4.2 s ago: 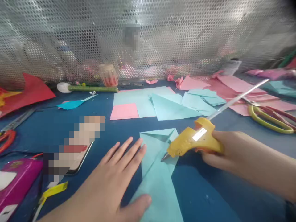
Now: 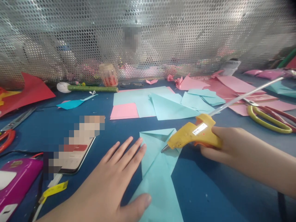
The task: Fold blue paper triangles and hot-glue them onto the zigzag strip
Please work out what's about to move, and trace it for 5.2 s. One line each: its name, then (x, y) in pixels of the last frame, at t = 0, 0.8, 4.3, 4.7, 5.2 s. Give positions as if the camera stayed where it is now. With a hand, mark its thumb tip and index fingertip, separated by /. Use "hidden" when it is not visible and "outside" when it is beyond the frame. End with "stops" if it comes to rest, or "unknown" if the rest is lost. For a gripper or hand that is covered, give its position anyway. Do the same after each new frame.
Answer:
yellow hot glue gun: (195, 134) hidden (192, 130) (207, 122) (188, 134)

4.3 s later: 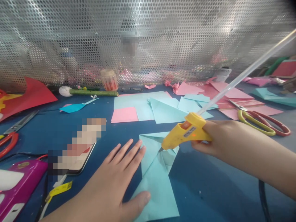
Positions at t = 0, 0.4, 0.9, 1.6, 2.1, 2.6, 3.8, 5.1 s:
yellow hot glue gun: (187, 133) (200, 125) (183, 135) (202, 118) (211, 123) (223, 129) (233, 133) (233, 133)
light blue paper zigzag strip: (156, 184) (156, 184) (156, 184) (156, 184) (156, 184) (156, 184) (157, 183) (160, 191)
left hand: (150, 189)/(147, 148) (150, 189)/(145, 148) (149, 189)/(145, 148) (147, 186)/(140, 145) (144, 187)/(142, 154) (145, 189)/(141, 153) (141, 188)/(155, 158) (143, 196)/(158, 172)
right hand: (198, 139)/(215, 140) (201, 136)/(223, 142) (193, 142)/(200, 143) (200, 128)/(209, 129) unknown

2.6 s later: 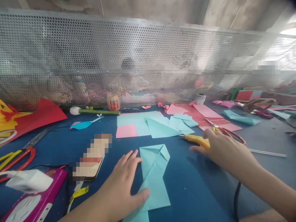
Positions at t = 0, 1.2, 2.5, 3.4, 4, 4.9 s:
yellow hot glue gun: (200, 141) (206, 145) stops
light blue paper zigzag strip: (153, 185) (155, 183) (158, 185) (159, 186) (159, 187) (154, 194)
left hand: (147, 186)/(142, 161) (144, 188)/(153, 164) (146, 192)/(156, 172) (146, 193)/(162, 178) (157, 215)/(163, 178) outside/(144, 190)
right hand: (192, 143)/(199, 141) (166, 177)/(162, 179) (169, 159)/(159, 144) (173, 166)/(155, 171) (179, 182)/(154, 176) (175, 215)/(149, 174)

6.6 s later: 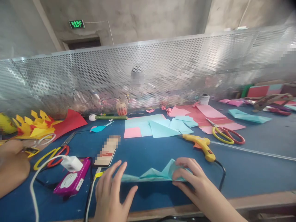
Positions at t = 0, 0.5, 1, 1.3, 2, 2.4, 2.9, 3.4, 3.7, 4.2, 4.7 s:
yellow hot glue gun: (200, 143) (200, 143) (200, 143) (200, 143) (201, 144) (202, 149) (192, 153) (189, 161) stops
light blue paper zigzag strip: (152, 176) (156, 180) (158, 174) (156, 169) (149, 174) (151, 173) (149, 174) (149, 176) stops
left hand: (129, 182)/(125, 165) (138, 180)/(136, 163) (147, 171)/(151, 176) (143, 161)/(147, 163) (126, 173)/(128, 177) (140, 171)/(143, 163) (154, 176)/(158, 175) (153, 176)/(161, 178) stops
right hand: (178, 175)/(176, 181) (180, 177)/(178, 186) (188, 171)/(191, 175) (203, 150)/(210, 149) (204, 150)/(200, 150) (198, 165)/(203, 165) (187, 167)/(201, 166) (196, 173)/(206, 175) (196, 174)/(205, 178) (194, 175)/(205, 177) (193, 174)/(204, 177)

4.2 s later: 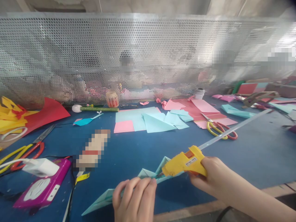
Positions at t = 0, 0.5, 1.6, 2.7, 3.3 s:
yellow hot glue gun: (186, 163) (186, 163) (187, 163) (222, 150) (220, 149)
light blue paper zigzag strip: (141, 181) (141, 182) (140, 180) (136, 179) (136, 178)
left hand: (146, 182)/(155, 183) (147, 183)/(155, 182) (147, 181)/(155, 181) (141, 181)/(151, 169) (144, 180)/(152, 171)
right hand: (191, 175)/(204, 179) (189, 175)/(203, 178) (184, 171)/(200, 179) (203, 161)/(223, 172) (203, 159)/(221, 172)

